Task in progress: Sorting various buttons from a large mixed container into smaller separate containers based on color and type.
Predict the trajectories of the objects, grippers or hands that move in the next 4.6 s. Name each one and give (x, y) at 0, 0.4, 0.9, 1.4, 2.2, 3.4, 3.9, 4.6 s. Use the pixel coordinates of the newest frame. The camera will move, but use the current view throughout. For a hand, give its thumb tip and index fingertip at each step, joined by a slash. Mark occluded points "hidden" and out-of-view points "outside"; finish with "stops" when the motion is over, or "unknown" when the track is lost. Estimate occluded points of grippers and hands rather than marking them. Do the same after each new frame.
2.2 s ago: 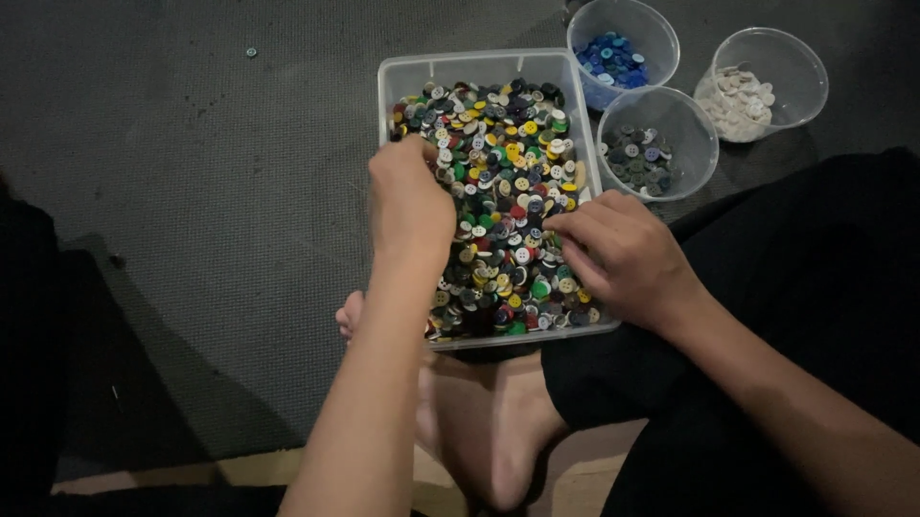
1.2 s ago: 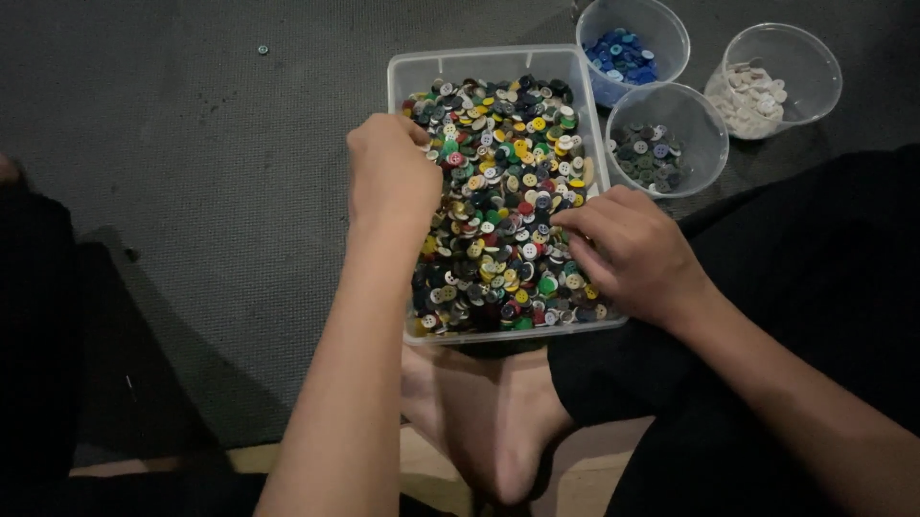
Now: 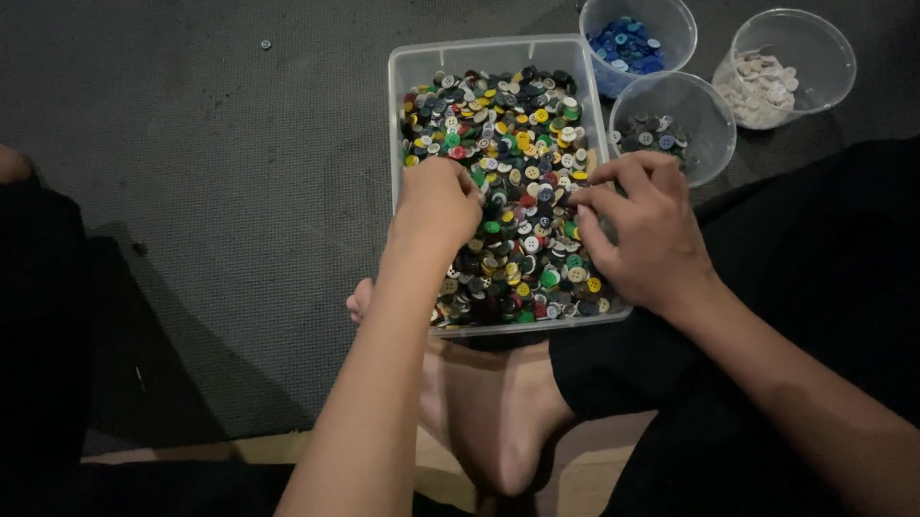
left hand: (464, 194)/(467, 193) (489, 192)/(474, 188) (467, 195)/(448, 199) (475, 228)/(470, 227) (500, 266)/(469, 237) (477, 216)/(471, 224) (469, 202)/(455, 202) (484, 227)/(473, 227)
right hand: (581, 203)/(574, 197) (578, 207)/(575, 203) (572, 210)/(571, 200) (570, 213)/(568, 201) (575, 269)/(559, 243) (552, 229)/(552, 230) (614, 99)/(599, 102) (552, 226)/(535, 213)

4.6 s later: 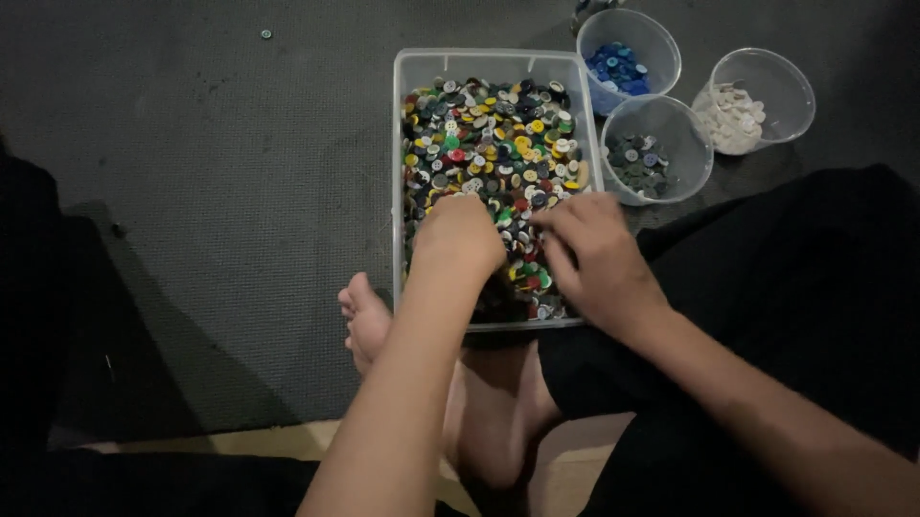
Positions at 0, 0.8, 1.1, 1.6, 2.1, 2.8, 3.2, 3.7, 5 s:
left hand: (479, 233)/(467, 233) (477, 203)/(470, 210) (477, 204)/(463, 212) (485, 233)/(461, 190) (490, 239)/(473, 208) (501, 231)/(482, 208) (492, 233)/(478, 220) (492, 232)/(480, 220) (469, 227)/(479, 208)
right hand: (547, 235)/(531, 222) (554, 99)/(551, 103) outside (523, 188)/(524, 165) (517, 223)/(518, 201) (518, 224)/(518, 209) (519, 224)/(516, 206) (515, 222)/(510, 207) (537, 209)/(524, 195)

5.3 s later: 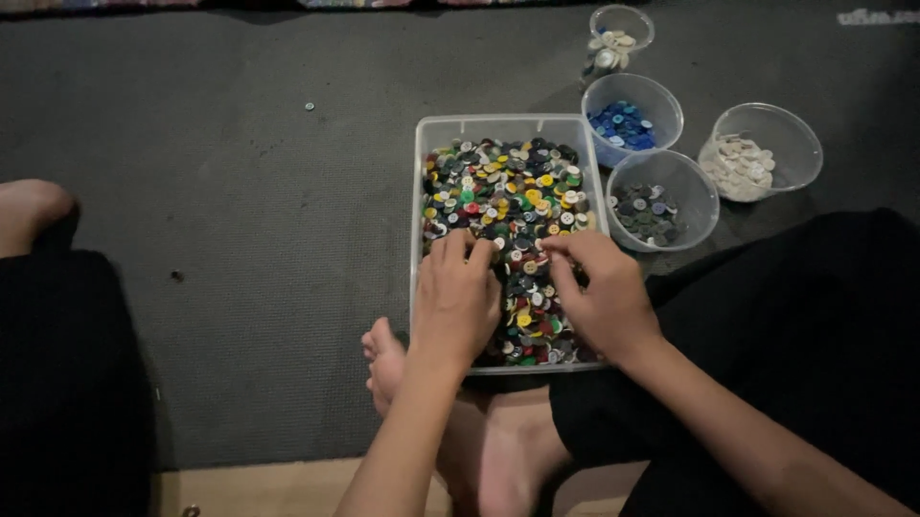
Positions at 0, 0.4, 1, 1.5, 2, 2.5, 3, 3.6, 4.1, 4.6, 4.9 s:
clear rectangular tub of mixed buttons: (512, 241) (512, 241) (512, 241) (512, 241) (512, 241) (513, 240) (522, 244) (499, 210) (496, 220) (499, 221) (503, 228)
left hand: (481, 276)/(490, 263) (482, 271)/(485, 242) (485, 273)/(483, 266) (474, 274)/(482, 256) (473, 272)/(487, 254) (430, 242)/(393, 199) (416, 248)/(406, 222) (421, 223)/(382, 165) (397, 219)/(389, 212) (421, 213)/(408, 204) (417, 178)/(402, 178)
right hand: (556, 259)/(541, 244) (558, 283)/(541, 269) (571, 259)/(570, 230) (574, 236)/(567, 212) (558, 227)/(565, 220) (577, 219)/(583, 225) (606, 283)/(588, 267) (589, 252)/(574, 255) (579, 255)/(574, 240) (584, 269)/(567, 246) (597, 267)/(568, 256)

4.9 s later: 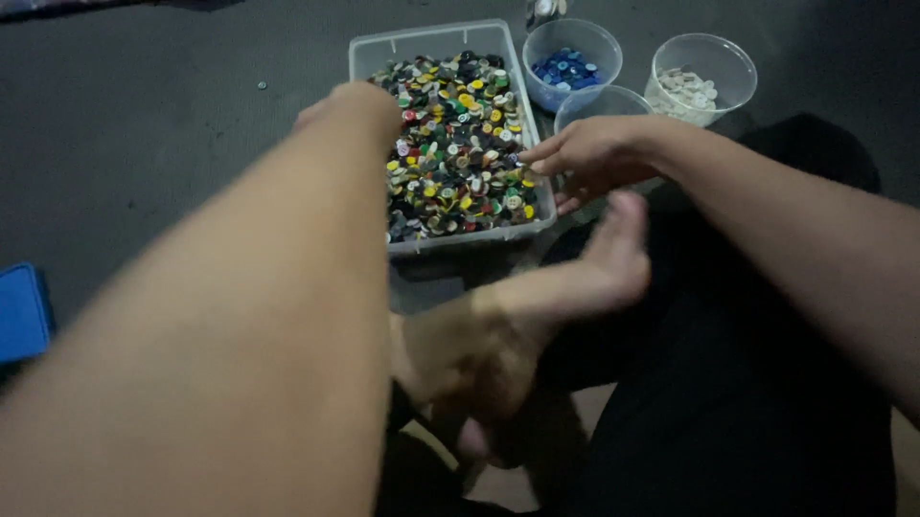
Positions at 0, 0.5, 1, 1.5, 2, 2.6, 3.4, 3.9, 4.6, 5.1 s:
small white button: hidden hidden hidden hidden hidden hidden hidden hidden (521, 89) (499, 105)
left hand: (367, 102)/(355, 110) (369, 161)/(355, 135) (377, 186)/(350, 159) (370, 164)/(364, 189) (371, 169)/(364, 192) (475, 139)/(475, 125) (498, 151)/(490, 149) (497, 154)/(489, 150) (497, 98)/(494, 79) (500, 105)/(499, 98)
right hand: (540, 168)/(518, 168) (536, 190)/(517, 172) (541, 192)/(528, 174) (545, 186)/(529, 165) (546, 185)/(544, 162) (521, 125)/(520, 121) (539, 124)/(538, 105) (536, 130)/(538, 120) (514, 99)/(520, 125) (510, 105)/(504, 110)

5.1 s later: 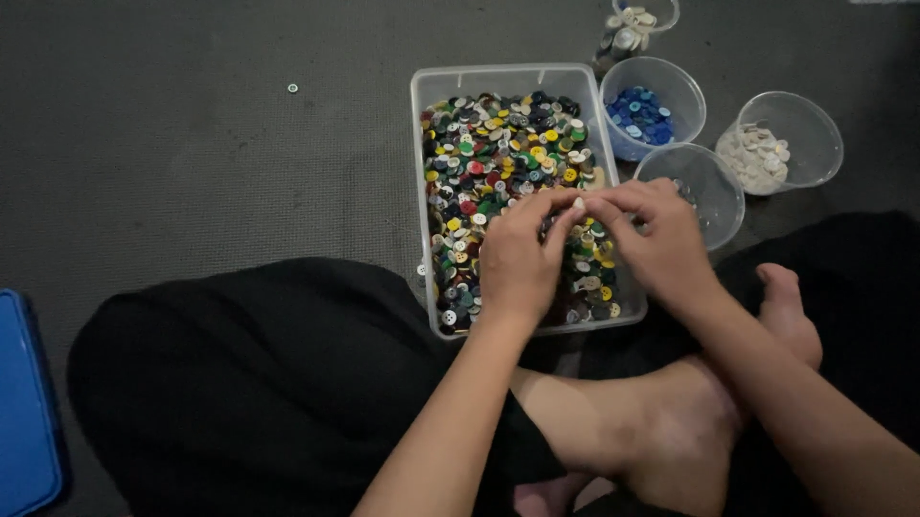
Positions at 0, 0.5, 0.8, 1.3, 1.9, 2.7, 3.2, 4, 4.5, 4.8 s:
small white button: (579, 204) (583, 214) hidden hidden hidden (587, 235) (726, 139) hidden hidden hidden
small white button: hidden hidden hidden hidden hidden hidden (553, 198) (577, 209) hidden hidden
left hand: (586, 212)/(582, 199) (584, 217)/(582, 207) (577, 216)/(582, 209) (579, 220)/(584, 227) (577, 233)/(587, 236) (574, 250)/(578, 245) (547, 206)/(543, 191) (570, 226)/(567, 204) (544, 224)/(548, 207) (535, 230)/(545, 209)
right hand: (590, 203)/(581, 206) (595, 222)/(580, 215) (592, 228)/(578, 225) (593, 227)/(577, 225) (593, 232)/(585, 234) (593, 236)/(585, 242) (734, 159)/(725, 161) (597, 224)/(588, 219) (810, 151)/(812, 148) (726, 214)/(705, 186)

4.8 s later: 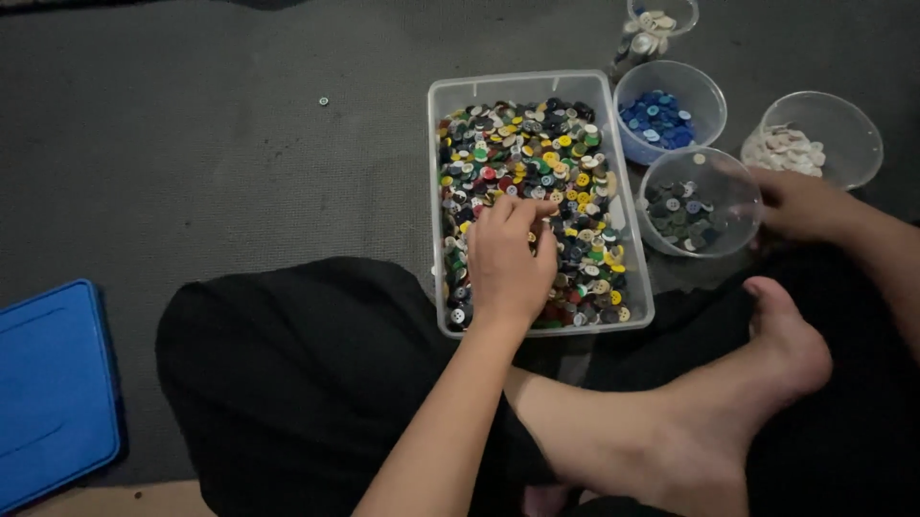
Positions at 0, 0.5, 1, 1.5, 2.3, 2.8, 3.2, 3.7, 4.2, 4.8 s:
small cream button: hidden hidden hidden hidden (586, 198) (628, 181) (664, 166) (714, 146) stops
left hand: (542, 232)/(551, 211) (542, 236)/(550, 214) (519, 220)/(519, 204) (543, 231)/(543, 220) (557, 239)/(547, 237) (545, 217)/(536, 222) (539, 209)/(533, 217) (531, 202)/(527, 218) (528, 228)/(528, 211) (530, 227)/(514, 215)
right hand: (745, 213)/(724, 185) (718, 208)/(720, 190) (796, 184)/(803, 183) (653, 188)/(645, 156) (601, 193)/(590, 199) (751, 123)/(749, 119) (795, 117)/(880, 91) (623, 184)/(616, 173) (568, 233)/(567, 217) (566, 224)/(566, 205)

